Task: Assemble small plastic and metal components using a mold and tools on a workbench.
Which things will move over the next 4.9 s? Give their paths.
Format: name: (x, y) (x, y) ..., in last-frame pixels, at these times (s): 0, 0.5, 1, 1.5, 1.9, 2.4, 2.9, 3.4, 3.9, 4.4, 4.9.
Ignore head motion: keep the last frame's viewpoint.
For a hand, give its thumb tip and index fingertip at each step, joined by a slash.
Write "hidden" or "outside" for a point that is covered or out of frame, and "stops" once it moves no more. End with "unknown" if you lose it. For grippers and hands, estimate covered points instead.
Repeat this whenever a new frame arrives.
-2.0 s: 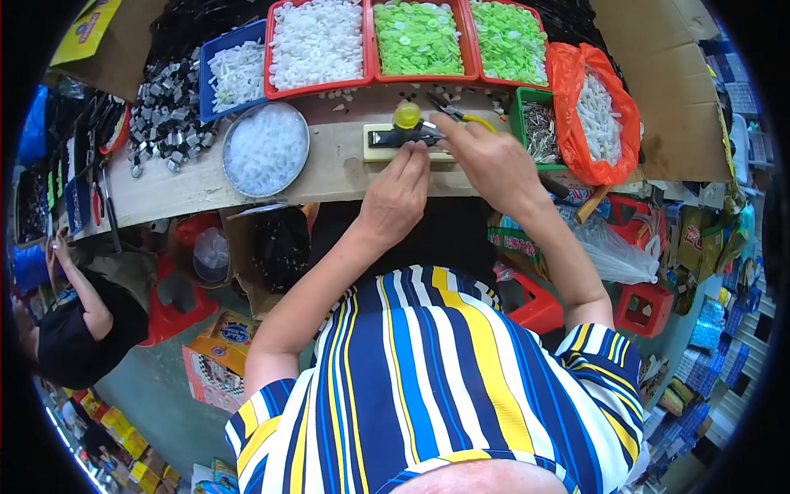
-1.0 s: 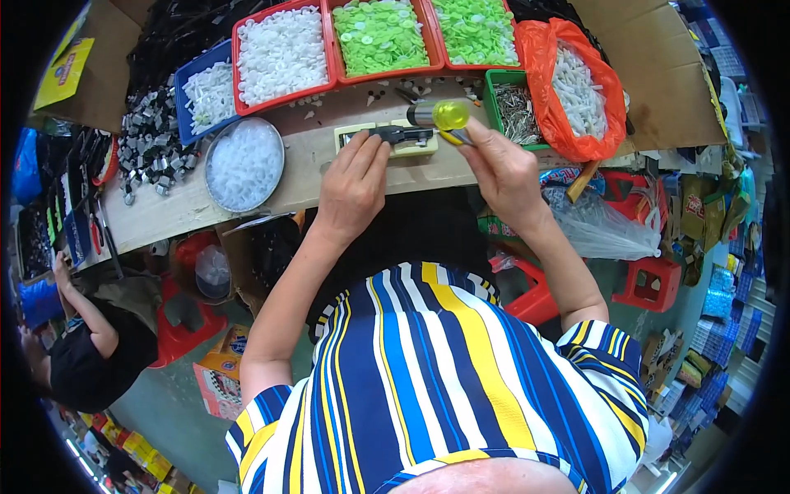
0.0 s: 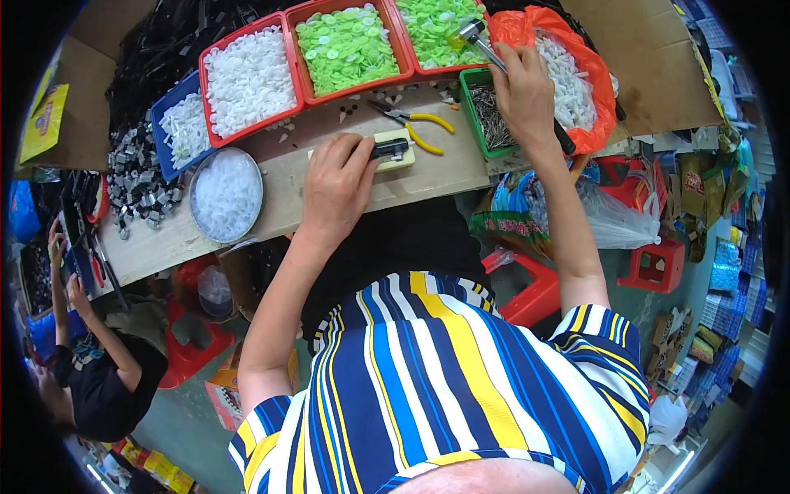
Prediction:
yellow-handled pliers: (407, 120) (414, 117) (422, 145) (422, 175) (419, 173) (410, 203) (420, 124) (417, 123) stops
assembled black plastic casing with white tip: (370, 152) (344, 144) (354, 158) (364, 186) (353, 205) (342, 220) hidden hidden hidden hidden hidden
black plastic casing half: hidden hidden hidden hidden hidden hidden hidden hidden (331, 87) (341, 167) (355, 155)
left hand: (368, 164)/(370, 141) (358, 159)/(348, 128) (365, 156)/(367, 149) (371, 181)/(382, 189) (358, 186)/(384, 197) (356, 225)/(356, 210) (252, 184)/(250, 182) (170, 51)/(180, 33) (309, 92)/(323, 63) (337, 151)/(342, 128) (170, 216)/(163, 207)
right hand: (491, 69)/(494, 53) (434, 139)/(434, 128) (444, 163)/(424, 154) (434, 184)/(434, 184) (440, 192)/(430, 184) (429, 212)/(420, 203) (440, 143)/(433, 124) unknown

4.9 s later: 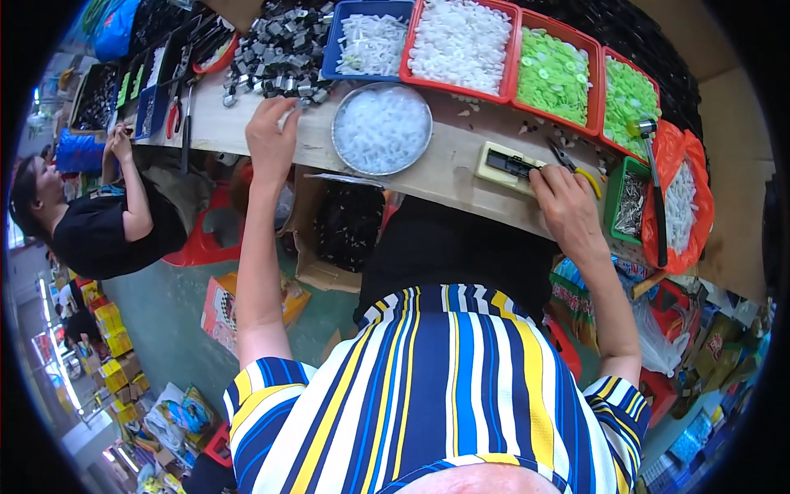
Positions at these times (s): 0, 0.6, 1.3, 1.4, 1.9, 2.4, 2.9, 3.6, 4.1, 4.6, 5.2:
black plastic casing half: (516, 167) (514, 166) (524, 162) (536, 167) (525, 164) (517, 163) (519, 163) (537, 168) stops
small silver metal clip: hidden hidden (471, 148) (495, 158) (496, 158) (490, 156) (499, 160) stops
small white plastic gear: hidden hidden hidden hidden hidden hidden hidden hidden hidden (503, 112) (543, 165)
thin metal pin: hidden hidden hidden hidden hidden hidden hidden hidden hidden (637, 212) (559, 168)
left hand: (296, 110)/(295, 98) (294, 111)/(296, 99) (448, 151)/(445, 136) (469, 159)/(466, 142) (489, 165)/(485, 147) (468, 159)/(469, 145) (473, 173)/(486, 157) (487, 125)/(486, 117) (448, 52)/(447, 47) (494, 107)/(496, 101) (529, 156)/(538, 161)
right hand: (543, 194)/(537, 175) (537, 193)/(531, 177) (520, 185)/(526, 172) (506, 182)/(515, 161) (499, 177)/(505, 155) (493, 170)/(499, 155) (494, 171)/(499, 155) (621, 207)/(626, 200) (620, 198)/(623, 195) (629, 194)/(630, 190) (564, 173)/(566, 164)

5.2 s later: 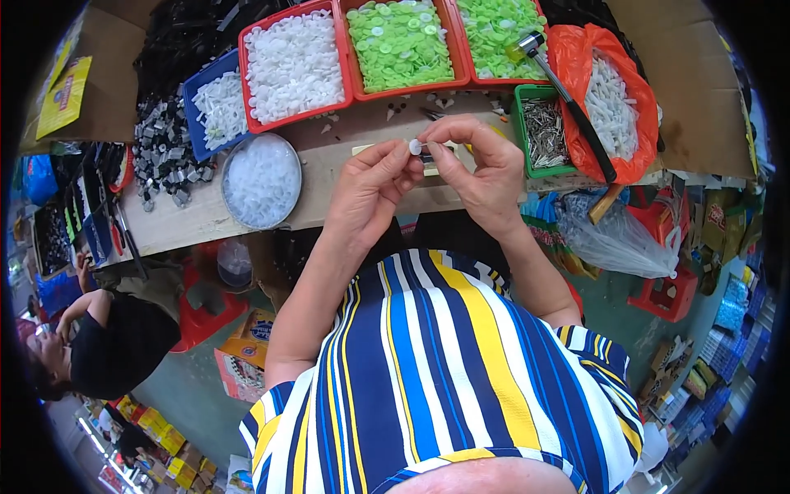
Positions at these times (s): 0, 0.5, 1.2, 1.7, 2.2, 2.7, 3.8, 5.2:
small white plastic gear: (415, 147) (411, 146) (400, 160) (392, 160) (385, 159) (390, 158) (390, 158) hidden
left hand: (396, 145)/(410, 144) (390, 150)/(403, 148) (394, 173)/(387, 146) (388, 186)/(390, 167) (387, 187)/(391, 164) (389, 180)/(392, 162) (383, 45)/(381, 41) (422, 123)/(426, 127)
right hand: (434, 149)/(432, 138) (422, 157)/(427, 146) (410, 161)/(411, 153) (402, 159)/(403, 151) (401, 156)/(402, 148) (436, 144)/(440, 136) (535, 119)/(537, 115) (444, 132)/(443, 124)

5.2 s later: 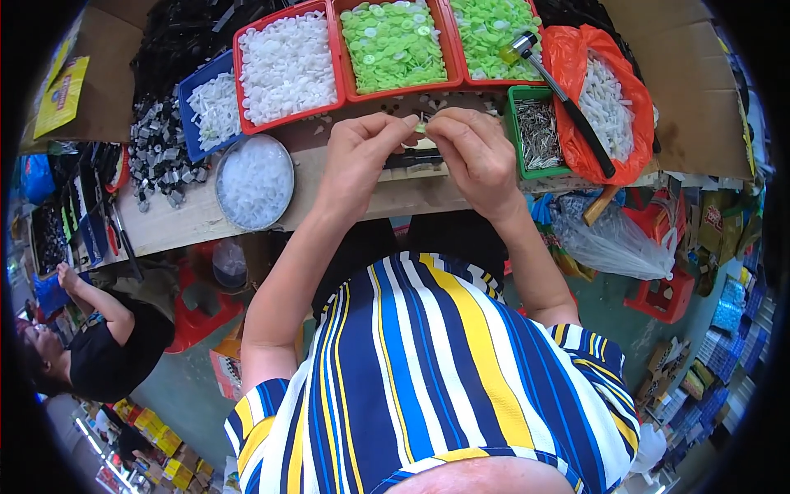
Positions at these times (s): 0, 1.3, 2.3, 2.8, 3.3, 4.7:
small green plastic gear: (420, 126) (395, 160) (389, 163) hidden hidden hidden
small green plastic gear: hidden hidden hidden (491, 101) (474, 116) (449, 137)
thin metal pin: hidden hidden hidden (507, 115) (479, 115) (448, 128)
left hand: (414, 125)/(418, 129) (379, 186)/(390, 166) (474, 51)/(475, 50) (483, 91)/(484, 96) (468, 112)/(467, 115) (444, 144)/(449, 118)
right hand: (436, 134)/(434, 125) (406, 164)/(405, 158) (531, 131)/(534, 129) (518, 113)/(520, 109) (483, 116)/(491, 109) (458, 145)/(464, 135)

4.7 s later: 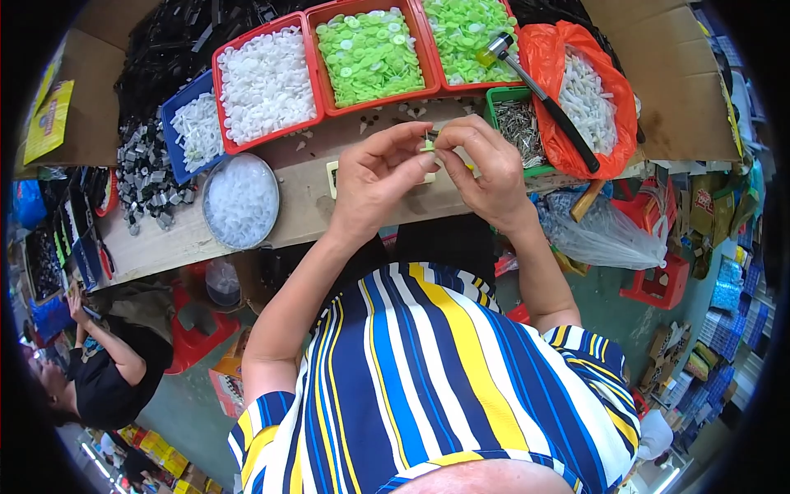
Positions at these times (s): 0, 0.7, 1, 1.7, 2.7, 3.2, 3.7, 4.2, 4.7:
small green plastic gear: (428, 146) (407, 153) (389, 159) (383, 172) (373, 171) stops
white plastic nozzle piece: hidden hidden hidden hidden hidden hidden hidden (499, 114) (477, 136)
left hand: (424, 152)/(427, 126) (410, 169)/(407, 141) (389, 178)/(386, 152) (372, 194)/(373, 177) (369, 199)/(379, 176) (368, 201)/(376, 179) (211, 186)/(203, 174) (188, 179)/(180, 171) (209, 139)/(214, 124)
right hand: (438, 152)/(443, 142) (421, 162)/(424, 151) (405, 171)/(403, 160) (400, 171)/(398, 165) (405, 176)/(386, 161) (564, 103)/(568, 96) (600, 86)/(596, 86) (499, 119)/(495, 108) (478, 145)/(476, 130)

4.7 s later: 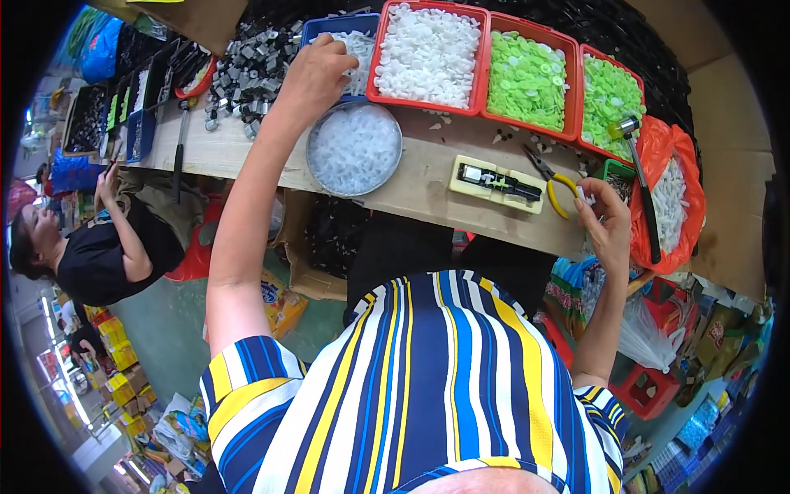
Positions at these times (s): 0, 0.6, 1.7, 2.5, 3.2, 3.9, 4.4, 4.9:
white plastic nozzle piece: (580, 191) (570, 188) (504, 185) (521, 193) (526, 191) (524, 192) (534, 192) (534, 192)
white plastic stem piece: hidden (320, 124) (478, 172) (503, 184) (510, 184) (519, 188) stops
left hand: (341, 76)/(353, 64) (326, 130)/(321, 116) (461, 175)/(462, 156) (488, 184)/(489, 172) (490, 189)/(495, 172) (501, 193)/(507, 184) stops
right hand: (578, 200)/(580, 186) (570, 195)/(572, 180) (497, 199)/(501, 179) (512, 213)/(520, 187) (531, 209)/(533, 189) (527, 206)/(533, 193) (580, 46)/(590, 43) (627, 34)/(629, 28)

